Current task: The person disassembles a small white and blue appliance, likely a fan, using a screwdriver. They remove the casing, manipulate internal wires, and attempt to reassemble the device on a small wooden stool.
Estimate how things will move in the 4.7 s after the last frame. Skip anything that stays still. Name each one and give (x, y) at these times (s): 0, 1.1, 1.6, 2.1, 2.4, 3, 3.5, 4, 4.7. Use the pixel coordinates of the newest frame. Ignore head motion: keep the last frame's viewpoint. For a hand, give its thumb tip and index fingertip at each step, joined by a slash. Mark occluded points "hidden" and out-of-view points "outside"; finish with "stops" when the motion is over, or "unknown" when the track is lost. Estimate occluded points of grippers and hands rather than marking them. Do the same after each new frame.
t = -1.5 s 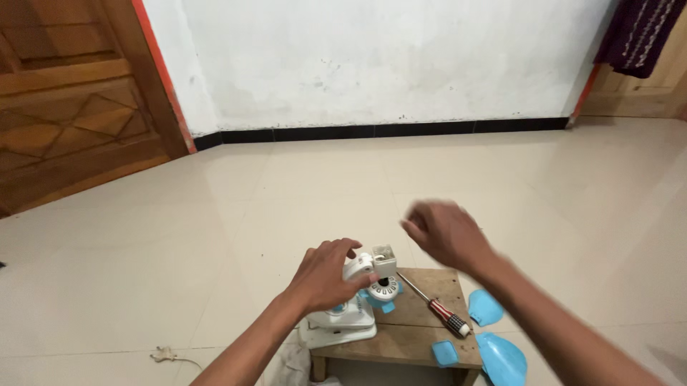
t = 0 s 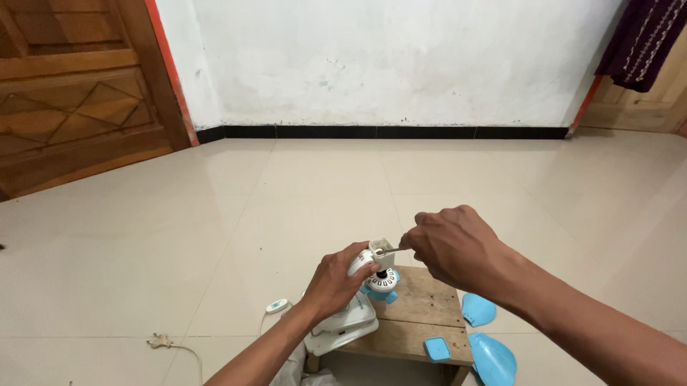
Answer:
screwdriver with red and black handle: (413, 246) (414, 281) (411, 282) (419, 271) (414, 273) (402, 290) (427, 303) (434, 312) (434, 312)
left hand: (377, 265)/(370, 246) (374, 261)/(369, 244) (379, 262)/(366, 244) (378, 272)/(370, 256) (376, 267)/(368, 241) (372, 268)/(363, 241) (371, 273)/(365, 257) (371, 272)/(368, 255) (324, 300)/(317, 279)
right hand: (418, 253)/(406, 244) (403, 283)/(400, 261) (401, 287)/(401, 267) (430, 282)/(401, 255) (416, 284)/(402, 256) (395, 295)/(393, 273) (425, 306)/(423, 292) (407, 254)/(404, 247) (381, 249)/(383, 250)

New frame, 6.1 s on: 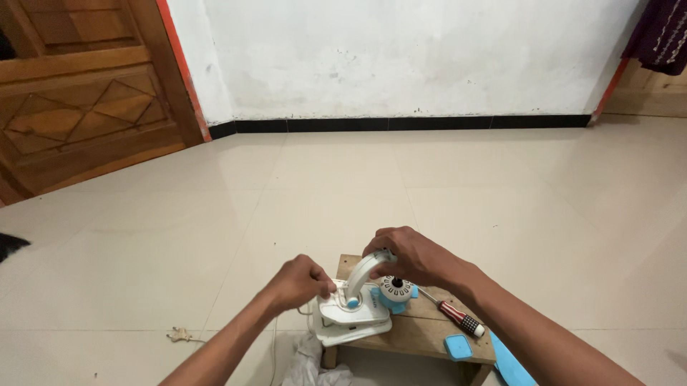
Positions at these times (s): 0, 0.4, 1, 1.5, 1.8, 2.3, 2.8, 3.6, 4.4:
screwdriver with red and black handle: (449, 310) (449, 310) (449, 310) (449, 310) (449, 310) (449, 310) (456, 296) (455, 251) (435, 276)
left hand: (330, 288)/(328, 292) (333, 290)/(333, 292) (344, 286)/(334, 273) (386, 267)/(380, 254) (383, 270)/(377, 255) (383, 269)/(374, 257) (386, 264)/(376, 252) (385, 265)/(376, 250) (387, 266)/(379, 256)
right hand: (372, 278)/(366, 259) (370, 279)/(365, 261) (373, 275)/(367, 239) (394, 250)/(398, 248) (402, 251)/(400, 250) (425, 241)/(427, 237) (445, 293)/(432, 274) (442, 254)/(428, 243) (434, 288)/(417, 251)

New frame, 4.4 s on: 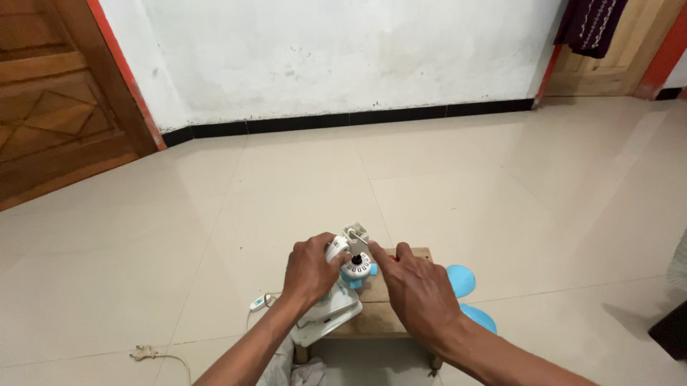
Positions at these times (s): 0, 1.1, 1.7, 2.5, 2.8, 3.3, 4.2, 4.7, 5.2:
screwdriver with red and black handle: (386, 261) (359, 239) (378, 235) (389, 249) (398, 261) (400, 261) (399, 259) (399, 253) (394, 250)
left hand: (349, 258)/(340, 250) (351, 260)/(345, 249) (358, 262)/(351, 251) (367, 231)/(363, 230) (365, 230)/(360, 228) (367, 228)/(363, 237) (363, 236)/(361, 236) (364, 229)/(357, 232) (365, 233)/(358, 237)
right hand: (393, 274)/(374, 240) (349, 235)/(350, 228) (369, 225)/(367, 231) (376, 225)/(370, 230) (373, 234)/(371, 224) (369, 240)/(363, 234) (360, 247)/(365, 225) (358, 248)/(358, 236) (357, 252)/(358, 245)

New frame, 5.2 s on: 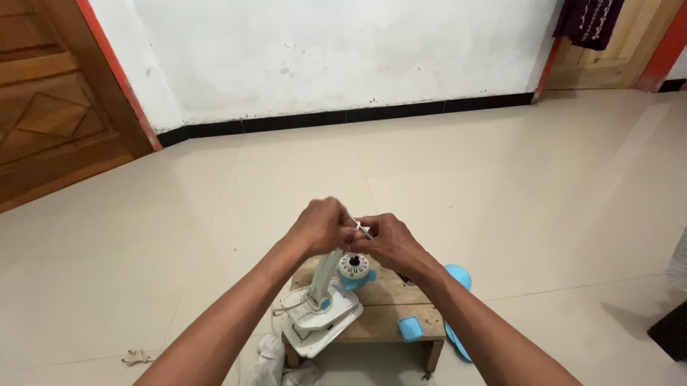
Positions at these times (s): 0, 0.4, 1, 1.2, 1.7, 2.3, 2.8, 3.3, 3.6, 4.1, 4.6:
screwdriver with red and black handle: (382, 250) (383, 253) (383, 251) (380, 248) (381, 252) (382, 248) (378, 248) (378, 246) (393, 247) (390, 266) (395, 277)
white clip-on fan stand with cord: (323, 297) (324, 297) (323, 298) (322, 295) (322, 300) (321, 300) (320, 300) (320, 298) (320, 297) (321, 297) (310, 289)
left hand: (356, 231)/(349, 236) (353, 229)/(346, 231) (365, 216)/(356, 223) (360, 231)/(352, 235) (351, 221)/(346, 228) (359, 231)/(349, 235) (355, 225)/(349, 227) (356, 204)/(350, 211) (342, 202)/(335, 213) (353, 262)/(326, 232) (329, 246)/(326, 241)
right hand: (348, 251)/(349, 243) (345, 251)/(350, 229) (346, 253)/(348, 240) (345, 248)/(351, 242) (346, 253)/(348, 234) (343, 255)/(347, 245) (344, 253)/(347, 241) (338, 254)/(343, 242) (360, 248)/(365, 251) (384, 268)/(385, 262) (380, 272)/(378, 266)

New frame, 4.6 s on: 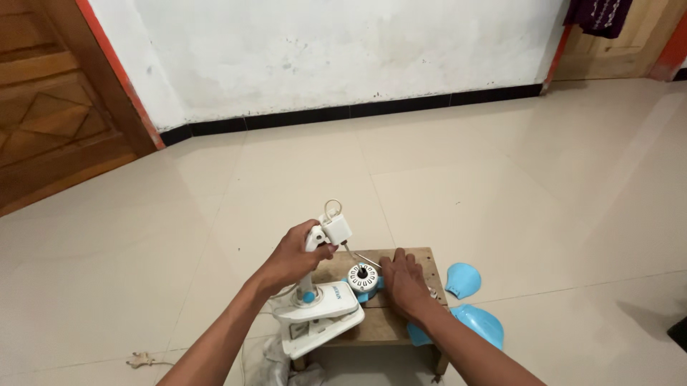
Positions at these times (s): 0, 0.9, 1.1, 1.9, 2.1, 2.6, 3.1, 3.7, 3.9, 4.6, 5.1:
white clip-on fan stand with cord: (315, 293) (295, 272) (279, 266) (318, 282) (327, 285) (318, 281) stops
blue fan motor hub: (364, 285) (356, 289) (353, 290) (430, 335) (439, 330) (444, 325) (461, 316) (451, 307) (445, 301) (433, 299) (426, 298)
round white vented motor cover: (363, 277) (354, 280) (350, 282) (427, 320) (437, 318) (439, 320) (456, 312) (446, 306) (440, 301) (422, 300) (410, 299)
left hand: (333, 248)/(330, 242) (309, 234)/(317, 225) (292, 224)/(304, 211) (333, 262)/(350, 248) (337, 268)/(356, 246) (392, 308)/(393, 290) (393, 295)/(394, 288) (427, 303)/(422, 298) (418, 297)/(417, 295) (418, 300)/(404, 290) (396, 270)/(391, 295)
right hand: (387, 272)/(385, 266) (349, 283)/(349, 266) (345, 288)/(350, 269) (412, 302)/(413, 306) (416, 307)/(421, 297) (417, 316)/(426, 288) (430, 308)/(446, 297) (430, 311)/(429, 276) (428, 310)/(428, 273) (417, 318)/(419, 253) (410, 315)/(407, 259)

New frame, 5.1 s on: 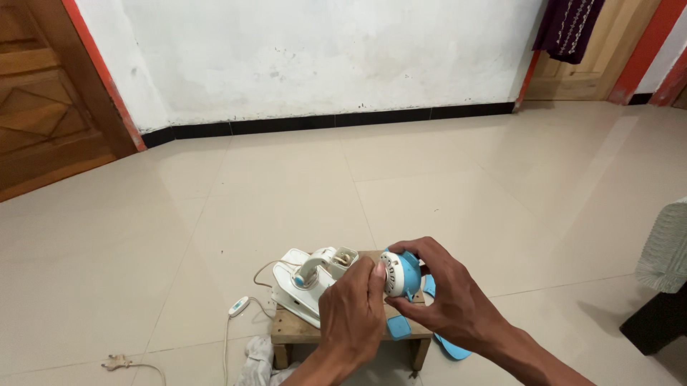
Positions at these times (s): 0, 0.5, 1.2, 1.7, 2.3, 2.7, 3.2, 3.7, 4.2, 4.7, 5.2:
blue fan motor hub: (405, 274) (402, 270) (407, 265) (405, 267) (390, 243) (389, 247) (402, 233) (391, 239) (384, 241) (380, 241) (377, 241)
round white vented motor cover: (392, 274) (385, 270) (393, 268) (399, 268) (382, 247) (378, 250) (358, 253) (353, 271) (351, 269) (347, 263) (345, 263)
left hand: (378, 262)/(373, 286) (370, 259)/(371, 283) (405, 294)/(390, 250) (409, 302)/(381, 246) (397, 276)/(373, 228) (386, 270)/(372, 228) (373, 267)/(359, 231) (379, 261)/(372, 258) (365, 254)/(365, 246) (359, 250)/(358, 232) (358, 242)/(357, 228)
right hand: (390, 302)/(388, 252) (392, 297)/(385, 249) (408, 279)/(396, 246) (421, 275)/(397, 243) (403, 251)/(381, 223) (388, 259)/(380, 227) (411, 240)/(404, 213) (408, 235)/(390, 223) (401, 235)/(385, 224) stops

